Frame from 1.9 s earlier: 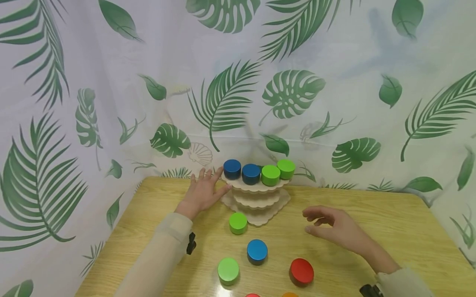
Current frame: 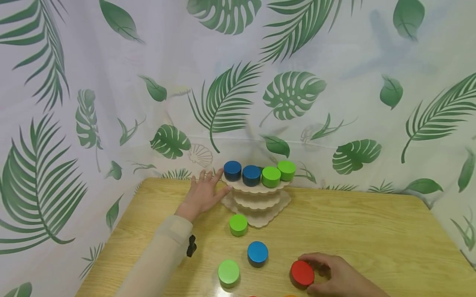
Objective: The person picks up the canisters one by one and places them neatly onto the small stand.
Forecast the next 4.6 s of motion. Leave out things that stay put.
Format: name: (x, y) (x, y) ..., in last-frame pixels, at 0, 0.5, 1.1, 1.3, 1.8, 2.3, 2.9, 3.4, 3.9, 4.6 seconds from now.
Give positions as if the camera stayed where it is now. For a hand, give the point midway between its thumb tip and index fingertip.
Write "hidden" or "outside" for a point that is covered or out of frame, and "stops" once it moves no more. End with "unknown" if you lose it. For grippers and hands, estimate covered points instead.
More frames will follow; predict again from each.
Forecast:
red round canister: (302, 274) (294, 261) (274, 232) (268, 223) (257, 211) (255, 207) (252, 204) (252, 203) (250, 201) (248, 200)
right hand: (304, 261) (296, 251) (278, 224) (272, 217) (263, 206) (260, 204) (259, 201) stops

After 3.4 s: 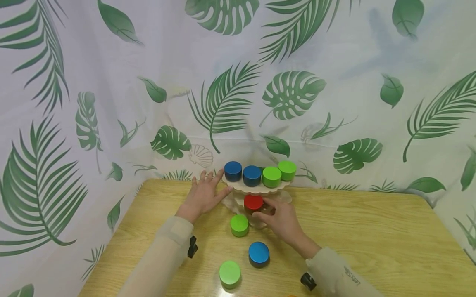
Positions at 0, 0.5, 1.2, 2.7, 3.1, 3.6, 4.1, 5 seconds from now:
red round canister: (253, 204) (251, 202) (249, 200) (245, 198) stops
right hand: (262, 201) (259, 199) (261, 199) (257, 198) (257, 199) (261, 204) (267, 220) (270, 239)

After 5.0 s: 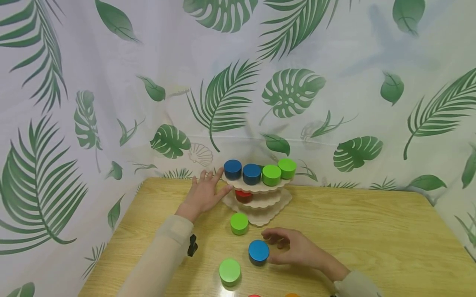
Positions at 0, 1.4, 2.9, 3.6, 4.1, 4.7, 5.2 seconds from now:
blue round canister: (259, 252) (258, 252) (260, 233) (264, 207) (264, 204) stops
right hand: (270, 237) (265, 241) (267, 224) (270, 203) stops

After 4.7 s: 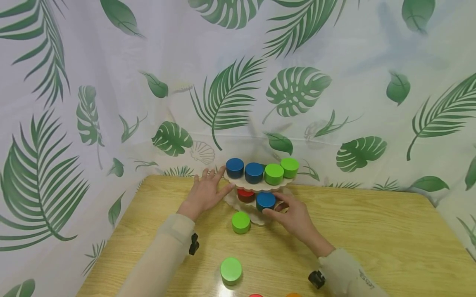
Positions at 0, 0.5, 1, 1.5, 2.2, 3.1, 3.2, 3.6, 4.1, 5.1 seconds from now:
right hand: (271, 198) (271, 199) (271, 196) (272, 197) (270, 195) (272, 195) (273, 194) (273, 194) (275, 200) (293, 254)

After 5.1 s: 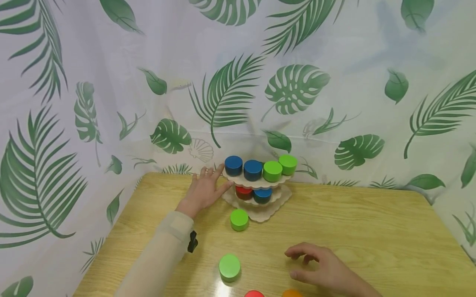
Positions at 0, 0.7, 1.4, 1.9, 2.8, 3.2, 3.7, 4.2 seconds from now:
orange round canister: (292, 294) (292, 294) (292, 293) (291, 293) (292, 265) (291, 241) (290, 211) (288, 198)
right hand: (292, 251) (297, 278) (296, 281) (295, 280) (294, 253) (293, 231) (293, 204) (291, 193)

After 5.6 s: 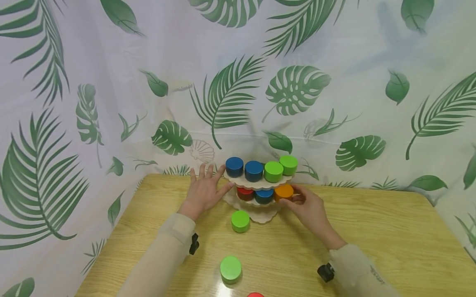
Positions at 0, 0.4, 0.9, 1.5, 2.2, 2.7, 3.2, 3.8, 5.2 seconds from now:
right hand: (288, 188) (290, 189) (289, 187) (288, 186) (289, 188) (280, 205) (260, 215) (252, 214) (250, 211)

